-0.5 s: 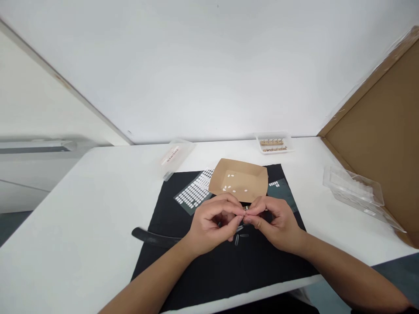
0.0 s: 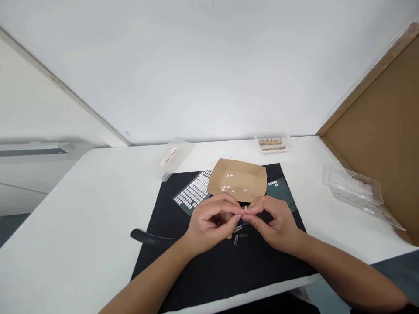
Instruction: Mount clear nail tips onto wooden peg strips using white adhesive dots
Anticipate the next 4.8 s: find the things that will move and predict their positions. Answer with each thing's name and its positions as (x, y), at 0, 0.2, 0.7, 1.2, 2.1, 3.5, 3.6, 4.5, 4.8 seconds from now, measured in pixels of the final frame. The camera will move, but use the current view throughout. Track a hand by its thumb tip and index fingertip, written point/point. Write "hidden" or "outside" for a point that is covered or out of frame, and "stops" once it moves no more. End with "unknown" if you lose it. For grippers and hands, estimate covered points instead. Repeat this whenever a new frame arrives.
black curved nail file: (162, 242) (162, 242) (162, 242) (162, 242) (162, 242) (168, 249) (175, 236) (209, 186) (213, 188)
clear nail tip: (244, 213) (243, 212) (242, 214) (244, 217) (246, 211) (256, 191) (256, 191) (260, 180) (268, 172)
left hand: (239, 217)/(244, 216) (240, 215)/(243, 216) (240, 215)/(241, 217) (241, 223)/(243, 220) (243, 219)/(249, 219) (177, 240)/(175, 239) (184, 229)/(183, 229) (216, 182)/(225, 173) (225, 183)/(228, 172)
right hand: (244, 217)/(246, 218) (243, 217)/(245, 219) (242, 219)/(246, 221) (245, 221)/(248, 223) (247, 218)/(245, 217) (260, 198)/(253, 193) (261, 196)/(255, 192) (263, 184)/(260, 185) (269, 177)/(268, 177)

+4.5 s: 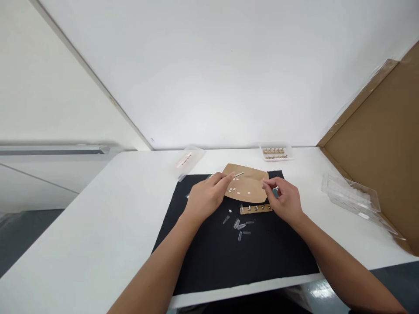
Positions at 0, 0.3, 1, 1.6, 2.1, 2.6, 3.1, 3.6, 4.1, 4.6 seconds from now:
black curved nail file: (221, 183) (224, 185) (235, 192) (236, 192) (238, 192) (240, 192) (240, 190) (239, 190) (237, 184) (240, 189)
clear nail tip: (263, 181) (270, 175) (257, 185) (256, 184) (254, 183) (255, 182) (253, 181) (253, 181) stops
left hand: (225, 182)/(233, 175) (233, 183)/(236, 174) (243, 193)/(248, 182) (244, 191)/(245, 185) (245, 192)/(246, 185) (245, 191)/(247, 185) (244, 189)/(246, 181) (244, 188)/(246, 182) (240, 188)/(246, 182) (244, 189)/(248, 179)
right hand: (265, 185)/(263, 186) (271, 179)/(270, 180) (260, 189)/(258, 191) (259, 188)/(258, 190) (257, 186)/(256, 188) (257, 184)/(258, 188) (254, 182)/(257, 189) (255, 182)/(256, 187) (259, 183)/(259, 186) (258, 182)/(258, 183)

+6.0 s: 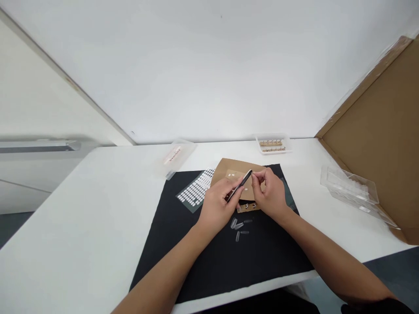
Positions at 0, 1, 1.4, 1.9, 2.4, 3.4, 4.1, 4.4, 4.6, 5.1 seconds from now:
clear nail tip: (252, 174) (251, 175) (247, 181) (248, 178) (252, 170) (253, 174) (247, 180) (247, 180) (249, 175) (245, 182)
left hand: (242, 187)/(247, 179) (242, 186)/(246, 179) (242, 187)/(247, 179) (241, 186)/(246, 178) (242, 187)/(247, 179) (243, 187)/(246, 180) (241, 185)/(239, 182) stops

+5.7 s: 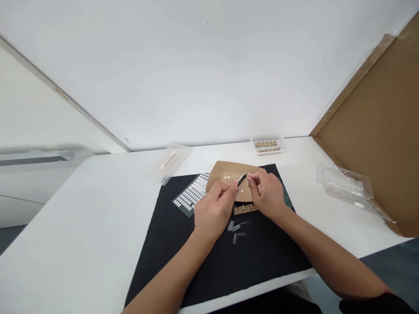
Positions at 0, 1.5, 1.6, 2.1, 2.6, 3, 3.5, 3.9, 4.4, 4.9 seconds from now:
left hand: (234, 188)/(236, 185) (231, 190)/(238, 184) (230, 190)/(238, 184) (232, 189)/(238, 181) (233, 188)/(237, 176) (234, 188)/(236, 177) (232, 189)/(239, 180) (231, 191)/(240, 183) (230, 191)/(240, 181) (230, 191)/(238, 180)
right hand: (249, 178)/(249, 179) (245, 184)/(248, 189) (245, 184)/(248, 189) (250, 181)/(253, 184) (254, 179)/(258, 178) (249, 187)/(245, 185) (251, 184)/(250, 184) (251, 182)/(252, 186) (250, 181)/(250, 186) (249, 180)/(249, 185)

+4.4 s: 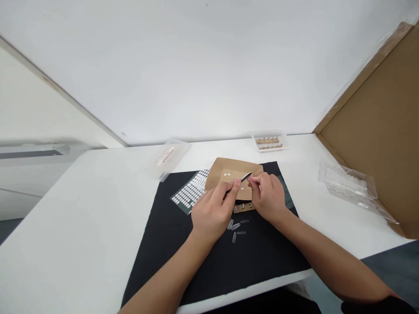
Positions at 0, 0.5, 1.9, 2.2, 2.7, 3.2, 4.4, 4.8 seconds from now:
black curved nail file: (228, 191) (227, 191) (227, 191) (226, 191) (226, 192) (227, 192) (202, 189) (217, 177)
left hand: (230, 189)/(241, 179) (230, 189)/(239, 178) (229, 189)/(239, 180) (229, 188)/(239, 180) (229, 189)/(239, 180) (230, 189)/(239, 180) (201, 192)/(200, 180) (209, 174)/(205, 174)

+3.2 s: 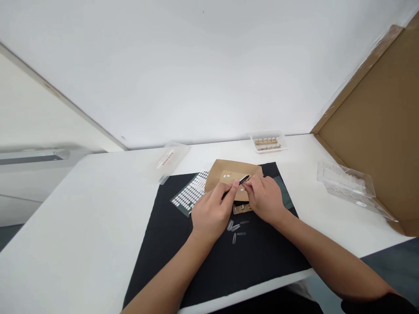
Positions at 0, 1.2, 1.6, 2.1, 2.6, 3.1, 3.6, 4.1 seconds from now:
black curved nail file: (227, 193) (201, 191) (216, 178) (219, 182) (220, 182) (225, 186) (227, 188) (228, 190)
clear nail tip: (243, 183) (245, 183) (245, 180) (245, 184) (247, 181) (247, 181) (251, 177) (249, 178)
left hand: (229, 190)/(238, 181) (200, 193)/(199, 182) (208, 176)/(204, 176) (216, 176)/(207, 180) (218, 179)/(209, 182) (226, 186)/(223, 184) (228, 192)/(230, 189) (229, 195)/(231, 195)

